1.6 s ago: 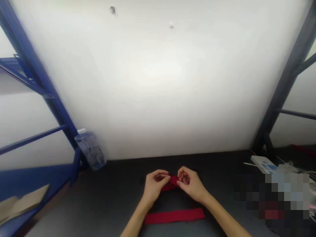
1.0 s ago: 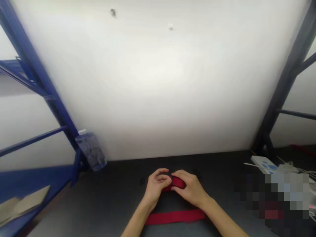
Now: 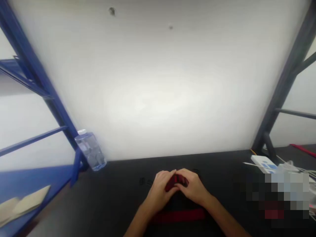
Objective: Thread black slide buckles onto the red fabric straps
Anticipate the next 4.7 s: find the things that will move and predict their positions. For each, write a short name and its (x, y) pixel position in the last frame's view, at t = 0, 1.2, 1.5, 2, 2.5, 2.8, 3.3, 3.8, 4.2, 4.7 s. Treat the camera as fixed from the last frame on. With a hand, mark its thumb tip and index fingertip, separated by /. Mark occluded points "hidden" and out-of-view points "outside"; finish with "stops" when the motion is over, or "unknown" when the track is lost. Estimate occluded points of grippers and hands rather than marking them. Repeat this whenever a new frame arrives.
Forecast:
left hand: (177, 188)/(177, 172) (171, 180)/(170, 171) (171, 183)/(168, 174) (172, 186)/(169, 176) (174, 188)/(171, 176) (175, 189)/(173, 178) (176, 188)/(174, 181) (175, 187)/(174, 181) (177, 187)/(177, 183) (177, 189)/(176, 183)
right hand: (179, 184)/(175, 175) (181, 176)/(183, 167) (182, 175)/(184, 169) (179, 176)/(179, 175) (177, 180)/(176, 179) (176, 181)/(177, 181) (176, 180)/(178, 176) (176, 179)/(172, 179) (176, 180)/(176, 182) (183, 169)/(182, 171)

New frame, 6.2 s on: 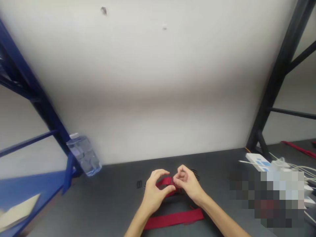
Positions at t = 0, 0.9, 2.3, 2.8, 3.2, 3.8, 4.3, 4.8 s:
red fabric strap with black buckles: (168, 181) (175, 181) (169, 179) (171, 189) (169, 190) (167, 179) (166, 177) (164, 176)
red fabric strap with black buckles: (169, 194) (169, 194) (169, 194) (171, 199) (169, 200) (167, 187) (166, 186) (164, 185)
left hand: (172, 186)/(169, 177) (169, 180)/(169, 187) (163, 178)/(162, 173) (162, 203)/(166, 192) (161, 204)/(162, 193) (163, 189)/(164, 185) (160, 180)/(163, 181) (160, 179)/(163, 179)
right hand: (173, 180)/(180, 176) (172, 188)/(169, 178) (179, 177)/(179, 168) (184, 198)/(182, 186) (183, 199)/(181, 187) (180, 182)/(181, 180) (177, 185)/(177, 181) (183, 174)/(183, 174)

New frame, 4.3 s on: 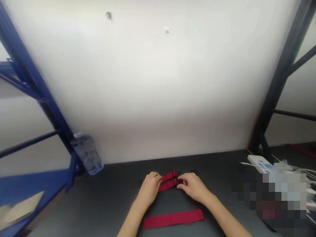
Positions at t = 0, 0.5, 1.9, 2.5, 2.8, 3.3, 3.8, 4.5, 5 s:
red fabric strap: (173, 219) (173, 219) (181, 212) (184, 219) (182, 217) (181, 210) (168, 188) (173, 189) (174, 186)
red fabric strap: hidden hidden hidden (191, 230) (169, 227) stops
black plastic loop buckle: hidden hidden hidden hidden (192, 184) (190, 181) (181, 177) (174, 182) (174, 184)
left hand: (162, 179)/(165, 181) (162, 178)/(165, 179) (185, 222)/(185, 211) (189, 232)/(189, 220) (187, 228)/(187, 215) (189, 217)/(187, 207) (174, 186)/(170, 184) (175, 186)/(173, 187) (174, 186)/(171, 185)
right hand: (179, 185)/(178, 181) (184, 174)/(184, 174) (192, 186)/(193, 180) (192, 187)/(193, 181) (192, 189)/(193, 183) (190, 186)/(191, 182) (182, 175)/(182, 177) (176, 182)/(178, 184) (175, 179)/(176, 181)

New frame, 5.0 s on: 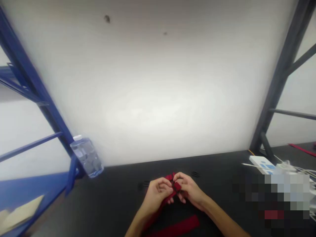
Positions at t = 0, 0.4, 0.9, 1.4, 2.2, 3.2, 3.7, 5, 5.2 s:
black plastic slide buckle: (147, 184) (147, 184) hidden hidden (146, 184) (168, 183) (174, 186) (171, 186) (171, 186)
left hand: (174, 189)/(172, 188) (173, 187)/(169, 181) (167, 184)/(163, 180) (165, 185)/(165, 181) (146, 184)/(147, 182) (168, 183)/(168, 180) (172, 191)/(172, 188) (172, 185)/(171, 186) (173, 186)/(171, 186)
right hand: (176, 181)/(177, 183) (180, 177)/(184, 179) (191, 179)/(194, 180) (174, 188)/(175, 189) (176, 185)/(178, 188) (177, 183)/(178, 187) (175, 184)/(177, 185) (177, 184)/(182, 183) (176, 184)/(180, 184)

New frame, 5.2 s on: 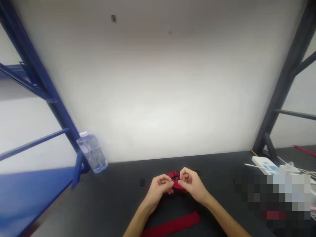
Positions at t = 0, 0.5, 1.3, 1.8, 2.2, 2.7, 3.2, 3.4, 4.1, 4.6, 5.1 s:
red fabric strap: (177, 185) (178, 185) (171, 194) (175, 191) (175, 192) (176, 192) (179, 191) (179, 192) (181, 188) (178, 185) (174, 186)
black plastic slide buckle: (173, 183) (174, 185) (179, 192) (180, 191) (179, 191) (179, 191) (179, 191) (179, 192) (178, 190) (174, 182) (175, 185)
left hand: (175, 183)/(173, 183) (175, 185)/(172, 185) (161, 200)/(158, 194) (162, 192)/(158, 190) (159, 192)/(156, 190) (162, 193)/(157, 192) (181, 201)/(178, 189) (181, 199)/(178, 190) (180, 200)/(175, 196) (173, 183)/(176, 188) (174, 184)/(178, 193)
right hand: (178, 182)/(182, 181) (175, 192)/(174, 183) (181, 201)/(179, 189) (188, 182)/(188, 179) (192, 182)/(196, 181) (196, 187)/(196, 184) (196, 187)/(195, 184) (196, 187)/(196, 184) (191, 183)/(190, 183) (195, 191)/(185, 183) (180, 186)/(181, 190)

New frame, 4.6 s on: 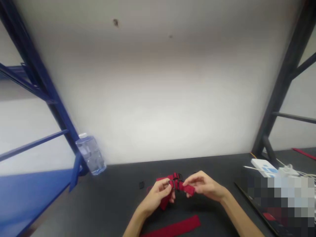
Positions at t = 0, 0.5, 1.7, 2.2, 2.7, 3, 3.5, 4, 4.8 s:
red fabric strap: (178, 188) (174, 188) (175, 187) (177, 188) (178, 182) (176, 184) (174, 184) (173, 184) (168, 183)
left hand: (173, 185)/(176, 191) (174, 187)/(178, 195) (179, 193)/(177, 183) (176, 184)/(177, 184) (178, 187)/(177, 186) (177, 188)/(177, 183) (178, 189)/(178, 181) (176, 188)/(177, 179) (173, 184)/(168, 182)
right hand: (196, 194)/(185, 186) (180, 188)/(181, 193) (180, 185)/(182, 191) (179, 183)/(179, 182) (184, 173)/(184, 176) (180, 177)/(181, 180) (178, 180)/(179, 180) (177, 181)/(177, 183) (178, 179)/(186, 179)

